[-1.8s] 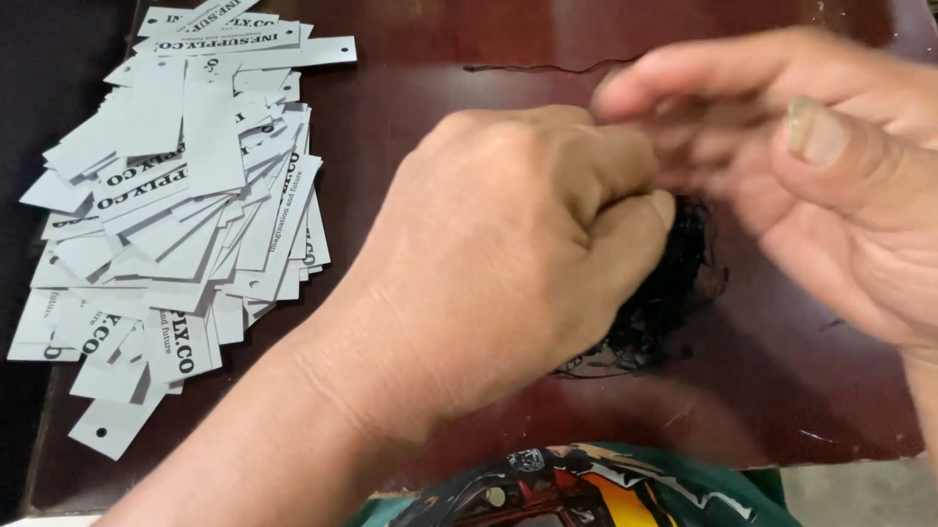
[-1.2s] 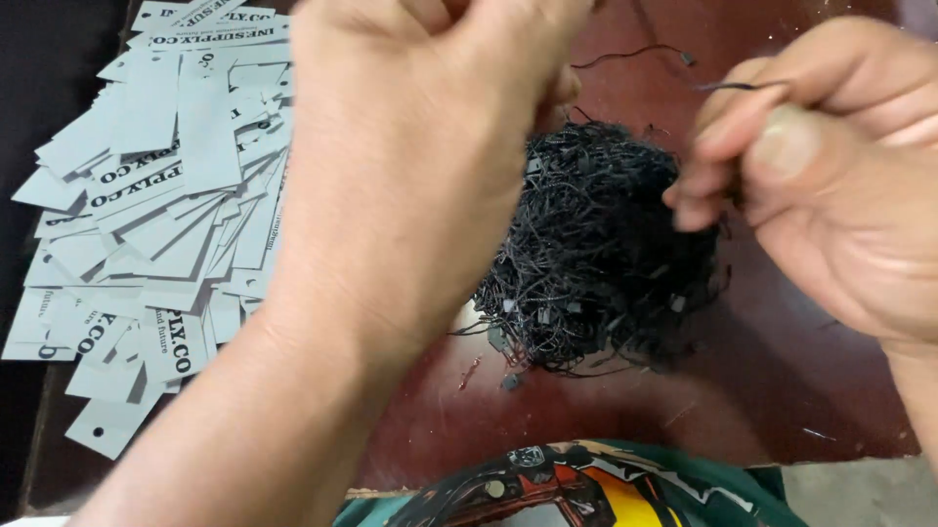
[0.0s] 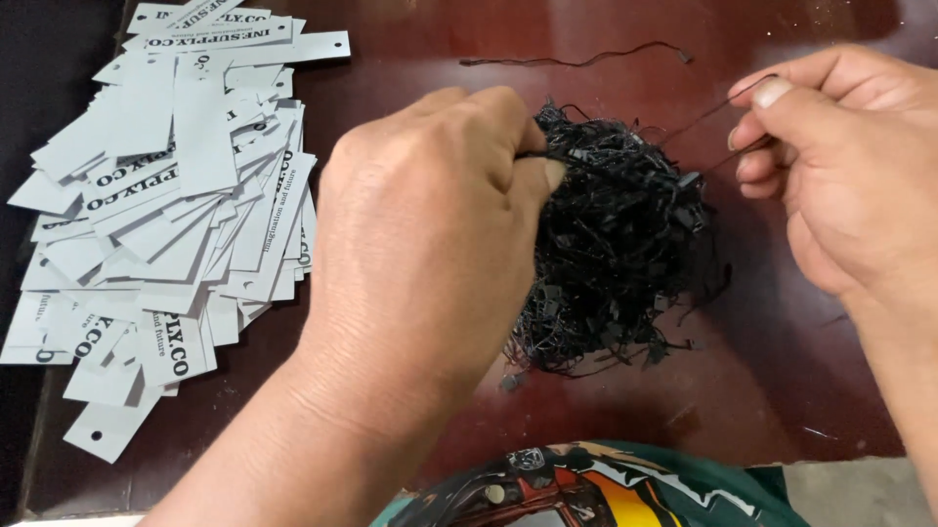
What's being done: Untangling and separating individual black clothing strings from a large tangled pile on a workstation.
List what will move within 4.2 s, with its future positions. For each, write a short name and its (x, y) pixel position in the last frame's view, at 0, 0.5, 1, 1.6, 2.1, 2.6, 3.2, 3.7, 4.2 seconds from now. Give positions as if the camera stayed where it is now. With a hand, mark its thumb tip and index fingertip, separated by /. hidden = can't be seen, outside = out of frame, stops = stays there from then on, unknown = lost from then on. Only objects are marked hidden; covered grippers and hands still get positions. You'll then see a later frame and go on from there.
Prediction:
black tag string: (711, 111) hidden hidden (704, 142) (682, 116) (651, 77) (738, 89) (681, 165) (680, 166)
left hand: (548, 163)/(512, 193) (551, 184)/(547, 181) (594, 165)/(590, 190) (553, 261)/(538, 215) (556, 175)/(538, 201) (568, 107)/(561, 171) (640, 227)/(612, 202) (631, 187)/(611, 198) (592, 162)/(627, 136)
right hand: (759, 84)/(746, 96) (715, 121)/(694, 107) (594, 267)/(582, 209) (733, 123)/(734, 115) (711, 165)/(752, 39) (719, 138)/(698, 125) outside/(796, 21) (655, 182)/(654, 176) (659, 198)/(647, 180)

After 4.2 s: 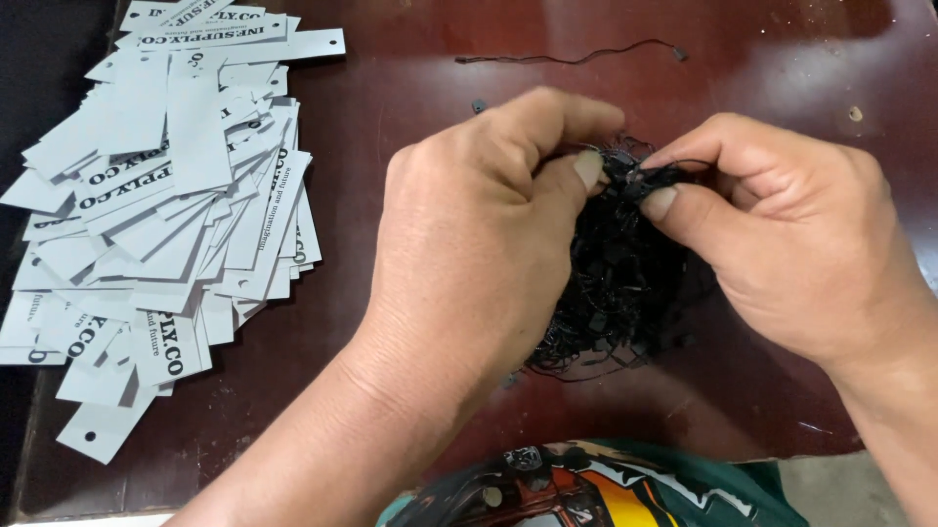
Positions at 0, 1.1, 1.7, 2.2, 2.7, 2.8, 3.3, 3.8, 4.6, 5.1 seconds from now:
black tag string: (674, 164) hidden (756, 95) (709, 96) (667, 96) (655, 102) (600, 131) (553, 155) (646, 112) (656, 155)
left hand: (586, 159)/(622, 133) (636, 202)/(615, 138) (654, 215)/(638, 232) (664, 183)/(645, 188) (554, 190)/(555, 192) (533, 153)/(526, 118) (629, 90)/(592, 154) (404, 91)/(419, 90) (660, 109)/(656, 107) (545, 198)/(544, 228)
right hand: (653, 196)/(642, 178) (738, 98)/(760, 95) unknown

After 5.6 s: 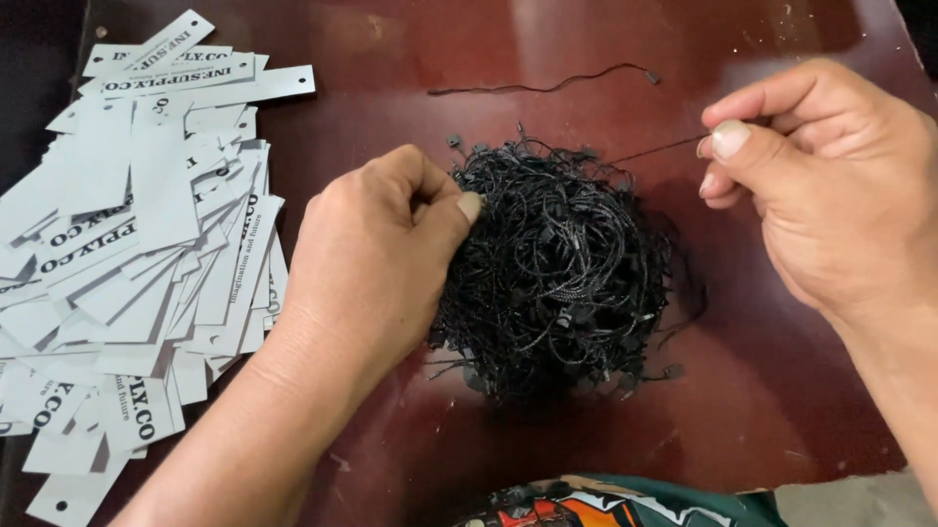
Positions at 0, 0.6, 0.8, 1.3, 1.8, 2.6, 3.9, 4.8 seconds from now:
black tag string: (601, 164) (561, 100) (562, 93) (558, 91) (550, 92) stops
left hand: (469, 192)/(444, 232) (455, 94)/(447, 103) (460, 89)/(464, 95) (431, 97)/(431, 99) (475, 79)/(444, 81) (450, 62)/(420, 101) (389, 167)/(399, 134) (519, 287)/(499, 226)
right hand: (708, 130)/(723, 112) (678, 88)/(662, 81) (676, 80)/(702, 111) (663, 83)/(699, 114) (640, 77)/(694, 124) (705, 51)/(703, 62) (725, 126)/(721, 99) (615, 273)/(623, 262)

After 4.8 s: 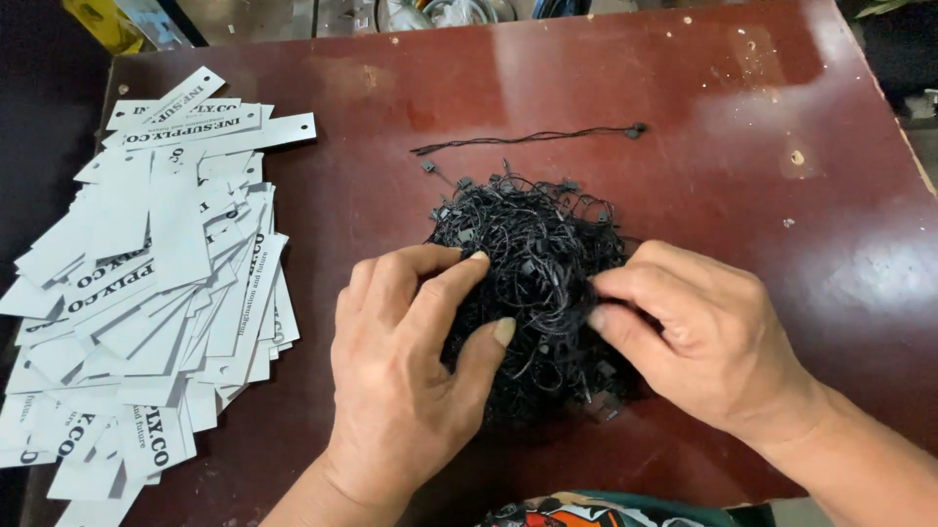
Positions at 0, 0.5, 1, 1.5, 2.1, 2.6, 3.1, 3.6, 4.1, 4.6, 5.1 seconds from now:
black tag string: hidden (618, 288) (639, 276) (643, 279) (541, 211) (511, 206) (463, 276) (504, 207) (540, 149) (537, 119) (539, 142)
left hand: (503, 318)/(484, 263) (578, 346)/(532, 263) (639, 297)/(598, 313) (657, 315)/(627, 264) (420, 173)/(431, 211) (337, 176)/(351, 211) (446, 237)/(456, 267) (529, 266)/(515, 324) (350, 102)/(313, 192) (405, 132)/(425, 143) (433, 149)/(435, 150)
right hand: (595, 301)/(602, 291) (639, 282)/(634, 279) (650, 277)/(647, 240) (666, 260)/(653, 203) (691, 235)/(667, 234) (693, 217)/(683, 211) (637, 302)/(620, 194) (626, 303)/(615, 251) (718, 214)/(686, 212) (672, 103)/(657, 102) (658, 134)/(653, 133)

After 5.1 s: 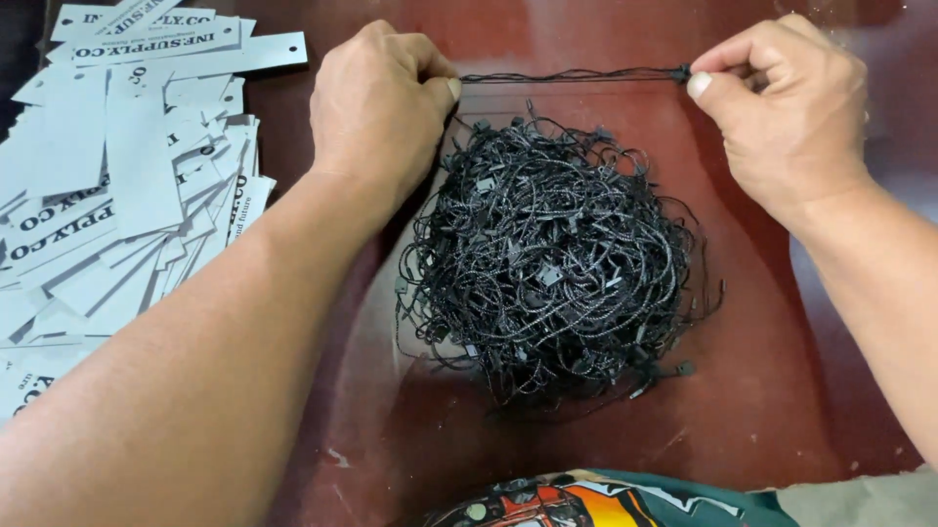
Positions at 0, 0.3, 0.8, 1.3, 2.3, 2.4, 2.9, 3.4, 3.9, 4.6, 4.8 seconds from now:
black tag string: (572, 79) (578, 75) (590, 53) (593, 57) (584, 78) (585, 77) (590, 75) (572, 74) stops
left hand: (447, 82)/(449, 86) (446, 75)/(451, 90) (444, 63)/(454, 79) (443, 66)/(456, 74) (466, 71)/(453, 79) (491, 42)/(461, 48) (489, 89)/(467, 83) (435, 29)/(456, 28) (422, 88)/(433, 78) (432, 200)/(433, 181) (439, 209)/(435, 188)
right hand: (706, 77)/(701, 75) (720, 68)/(710, 61) (733, 49)/(724, 36) (744, 56)/(729, 40) (711, 82)/(696, 70) (707, 83)/(695, 54) (706, 75)/(689, 65) (755, 57)/(731, 40) (773, 59)/(770, 40) (732, 247)/(695, 206) (676, 299)/(670, 232)

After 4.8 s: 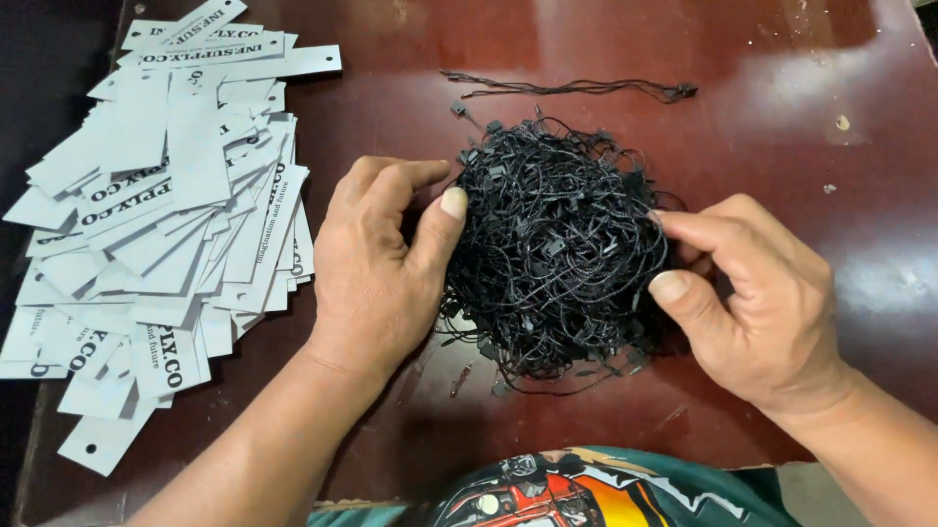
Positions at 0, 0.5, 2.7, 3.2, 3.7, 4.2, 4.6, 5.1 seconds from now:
black tag string: hidden (632, 235) (541, 64) (530, 45) stops
left hand: (452, 195)/(449, 180) (473, 207)/(458, 182) (412, 65)/(411, 79) (531, 188)/(503, 149) (539, 231)/(521, 239) (545, 228)/(542, 257) (555, 217)/(562, 213) (611, 225)/(632, 137)
right hand: (666, 278)/(660, 221) (622, 250)/(631, 218) unknown

